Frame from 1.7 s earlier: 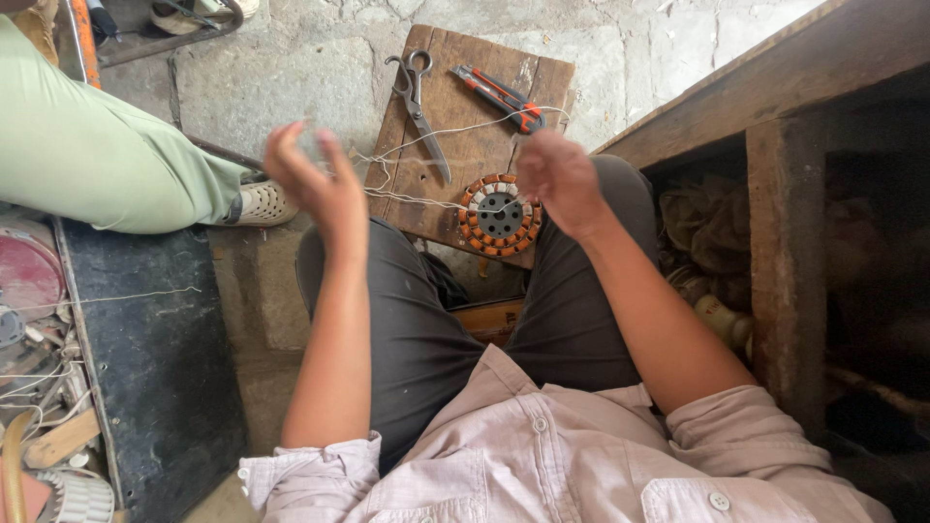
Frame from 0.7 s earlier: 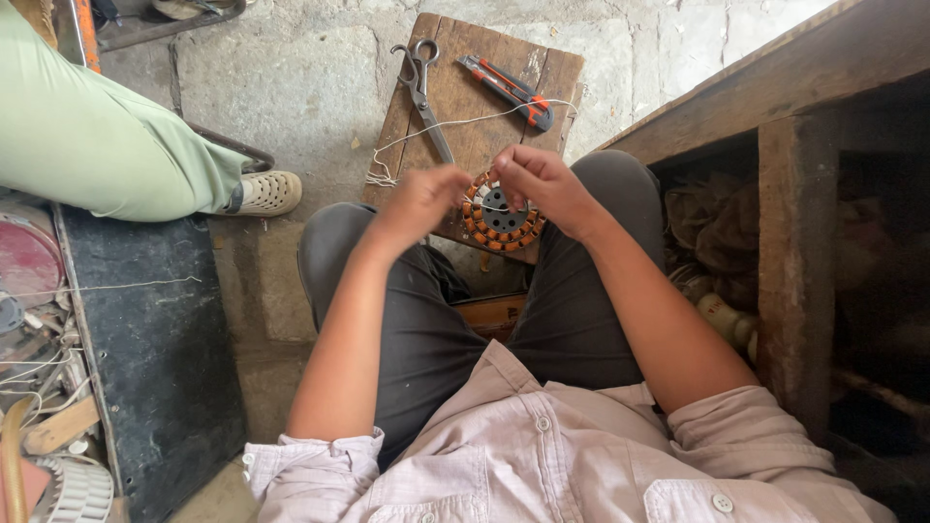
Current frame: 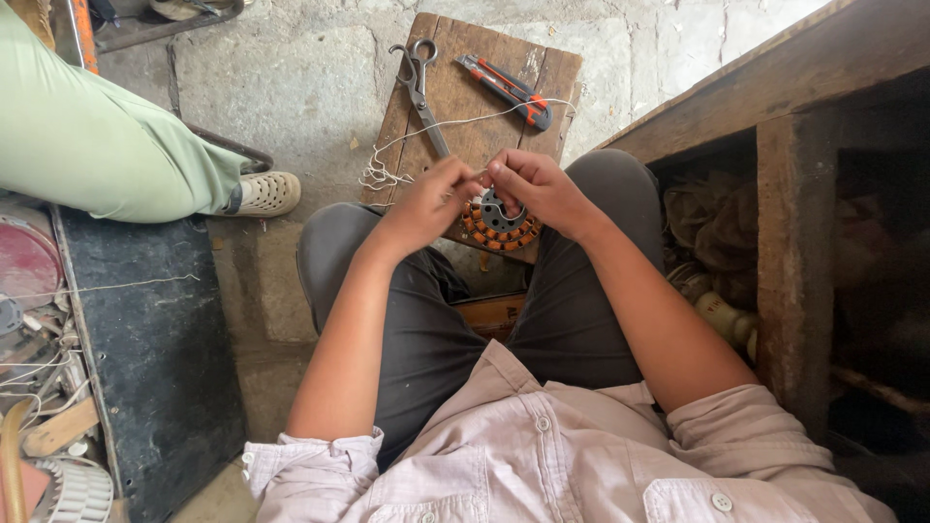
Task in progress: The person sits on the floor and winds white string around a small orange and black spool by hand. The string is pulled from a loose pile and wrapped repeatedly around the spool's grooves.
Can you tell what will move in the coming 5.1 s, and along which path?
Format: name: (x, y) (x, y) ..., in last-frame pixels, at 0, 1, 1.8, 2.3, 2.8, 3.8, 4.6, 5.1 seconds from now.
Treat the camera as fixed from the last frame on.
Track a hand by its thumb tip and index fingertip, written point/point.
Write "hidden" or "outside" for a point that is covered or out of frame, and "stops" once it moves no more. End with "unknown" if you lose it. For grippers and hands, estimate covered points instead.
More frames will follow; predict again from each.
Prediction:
white string: (381, 174) (385, 174) (384, 173) (386, 173) (386, 174) (382, 168) (387, 171) (433, 169)
left hand: (479, 190)/(471, 189) (290, 122)/(318, 131) (300, 123)/(308, 128) (478, 203)/(474, 185) (480, 214)/(479, 208) (456, 193)/(453, 180) (464, 212)/(465, 191) (376, 149)/(404, 190)
right hand: (496, 167)/(487, 187) (525, 142)/(519, 164) (510, 152)/(508, 178) (493, 180)/(505, 197) (494, 175)/(498, 194) (478, 209)/(480, 200) (470, 207)/(483, 210) (565, 113)/(540, 176)

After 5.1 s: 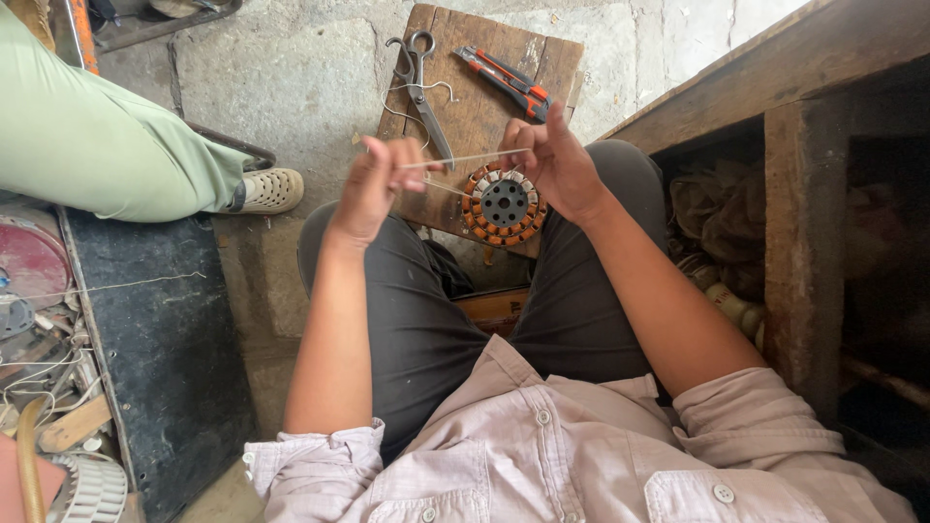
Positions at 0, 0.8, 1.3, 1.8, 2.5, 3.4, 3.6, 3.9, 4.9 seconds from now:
white string: (429, 164) (416, 183) (419, 183) (410, 179) (407, 182) (406, 183) (403, 160) (382, 171) (387, 166)
left hand: (370, 145)/(400, 185) (351, 120)/(284, 101) (387, 120)/(373, 94) (323, 111)/(339, 125) (174, 179)/(212, 181) (260, 110)/(289, 125) (206, 129)/(209, 143) (477, 177)/(472, 164) (253, 105)/(280, 112)
right hand: (564, 103)/(539, 168) (502, 152)/(493, 177) (489, 159)/(474, 177) (511, 146)/(503, 187) (626, 77)/(602, 98) (524, 136)/(532, 169) (546, 113)/(548, 148) (490, 156)/(492, 183) (520, 127)/(514, 153)

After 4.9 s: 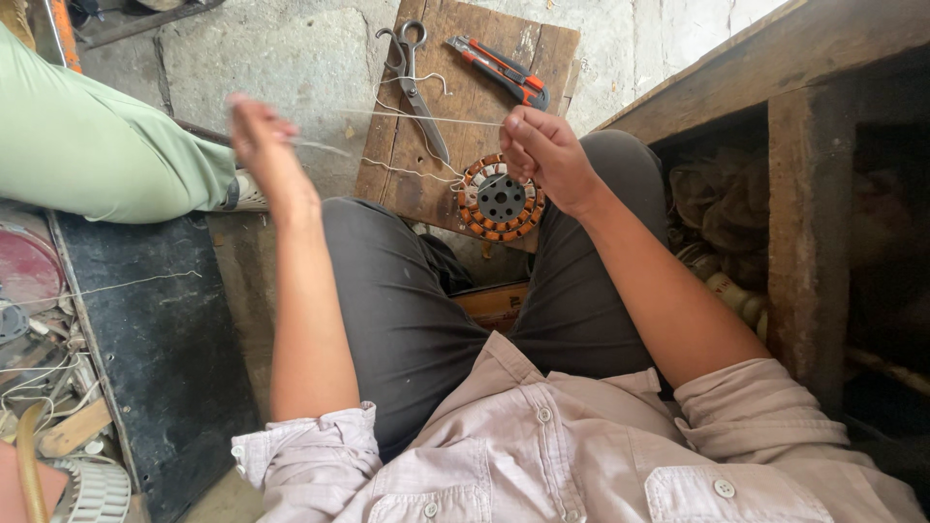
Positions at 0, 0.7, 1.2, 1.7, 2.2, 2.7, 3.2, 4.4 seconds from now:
white string: (381, 163) (382, 162) (446, 190) (391, 171) (365, 157) (395, 169) (402, 174) (381, 173)
left hand: (244, 103)/(271, 109) (284, 95)/(299, 106) (442, 165)/(445, 169) (295, 93)/(304, 85) (187, 136)/(226, 141) (334, 129)/(332, 130) (383, 123)/(356, 81) (480, 192)/(466, 199)
right hand: (514, 121)/(508, 147) (503, 130)/(501, 158) (495, 140)/(492, 165) (497, 136)/(494, 161) (496, 139)/(494, 162) (479, 195)/(484, 183) (475, 170)/(482, 167) (482, 176)/(485, 168)

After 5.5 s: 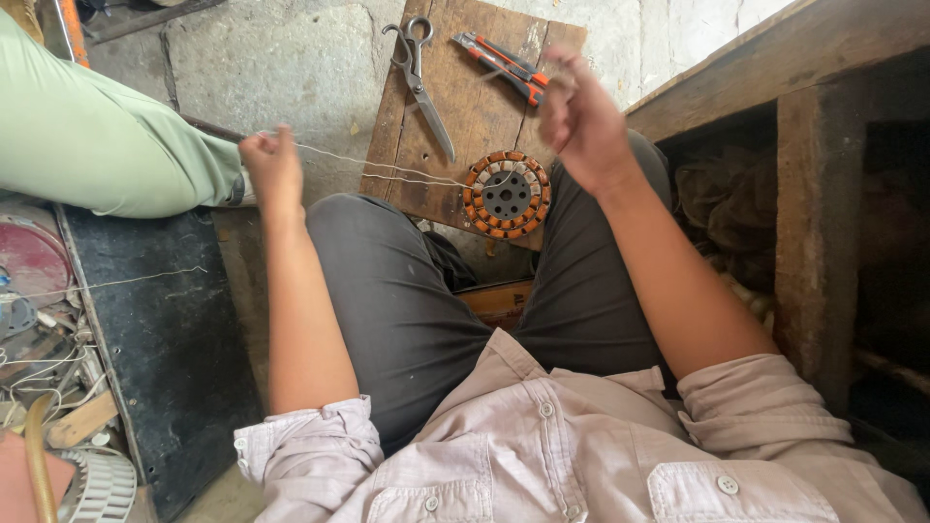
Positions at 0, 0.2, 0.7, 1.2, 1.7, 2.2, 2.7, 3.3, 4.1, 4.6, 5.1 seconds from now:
white string: (385, 166) (403, 167) (384, 162) (377, 166) (409, 170) (370, 159) (434, 175) (375, 165) (437, 177) (457, 179) (399, 167)
left hand: (282, 122)/(264, 124) (365, 114)/(296, 66) (263, 91)/(290, 96) (461, 143)/(464, 146) (368, 81)/(331, 50) (200, 106)/(218, 100) (437, 127)/(448, 127) (473, 153)/(477, 133) (434, 116)/(443, 118) (460, 143)/(460, 137) (283, 96)/(290, 92)
right hand: (574, 56)/(541, 59) (488, 141)/(470, 164) (542, 84)/(536, 116) (491, 134)/(471, 129) (543, 93)/(519, 133) (580, 67)/(570, 115) (534, 97)/(524, 139) (511, 119)/(492, 154) (519, 108)/(507, 140) (520, 116)/(499, 141) (481, 161)/(478, 150)

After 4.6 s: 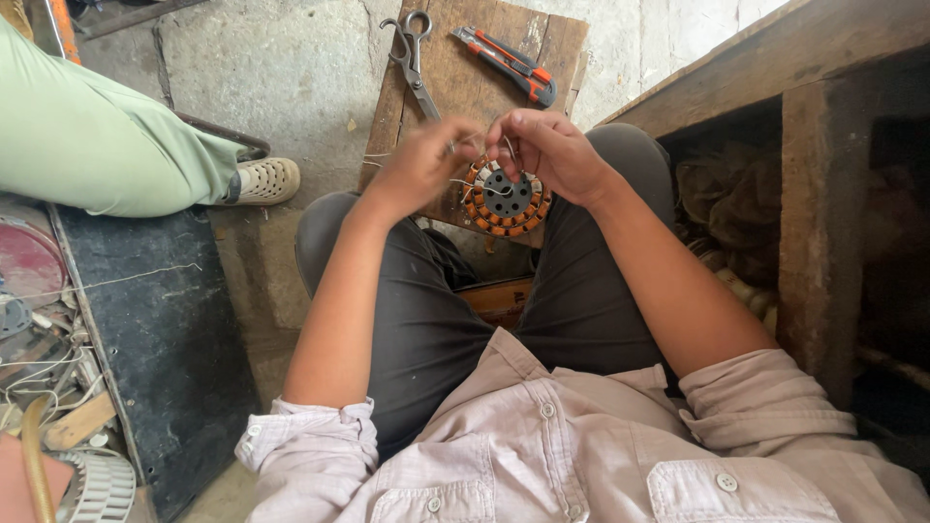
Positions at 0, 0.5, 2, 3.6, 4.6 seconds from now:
white string: (459, 180) (401, 169) (446, 180) (409, 194) (461, 204)
left hand: (462, 144)/(461, 139) (284, 99)/(291, 95) (463, 195)/(461, 172) (307, 98)/(292, 99) (469, 172)/(462, 155)
right hand: (521, 117)/(500, 142) (483, 162)/(480, 151) (476, 177)/(495, 173) unknown

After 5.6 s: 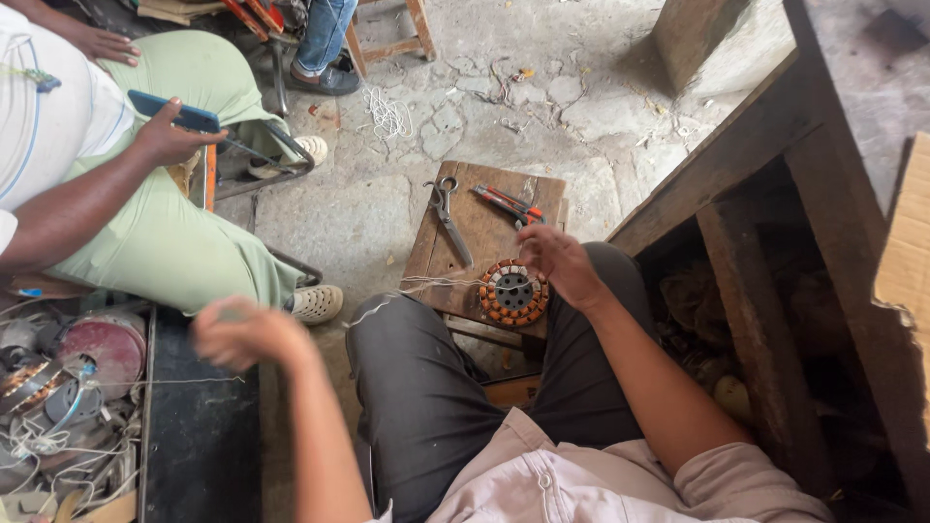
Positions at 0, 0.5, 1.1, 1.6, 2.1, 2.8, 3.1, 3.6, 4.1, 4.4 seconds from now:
white string: (424, 282) (385, 291) (403, 266) (406, 255) (441, 262) (397, 250) (428, 251) (406, 256) (435, 260) (431, 258)
left hand: (238, 300)/(220, 306) (460, 257)/(464, 256) (481, 256)/(479, 255) (489, 245)/(480, 213) (414, 219)/(409, 203) (477, 234)/(477, 223) (387, 206)/(397, 208) (478, 239)/(480, 249) (425, 225)/(406, 212) (425, 232)/(418, 245)
right hand: (546, 236)/(526, 240) (539, 223)/(522, 235) (508, 225)/(499, 250) (506, 228)/(496, 243) (521, 215)/(510, 239) (500, 226)/(496, 245) (506, 222)/(505, 241) (503, 224)/(500, 240) (485, 266)/(492, 262) (488, 270)/(493, 266)

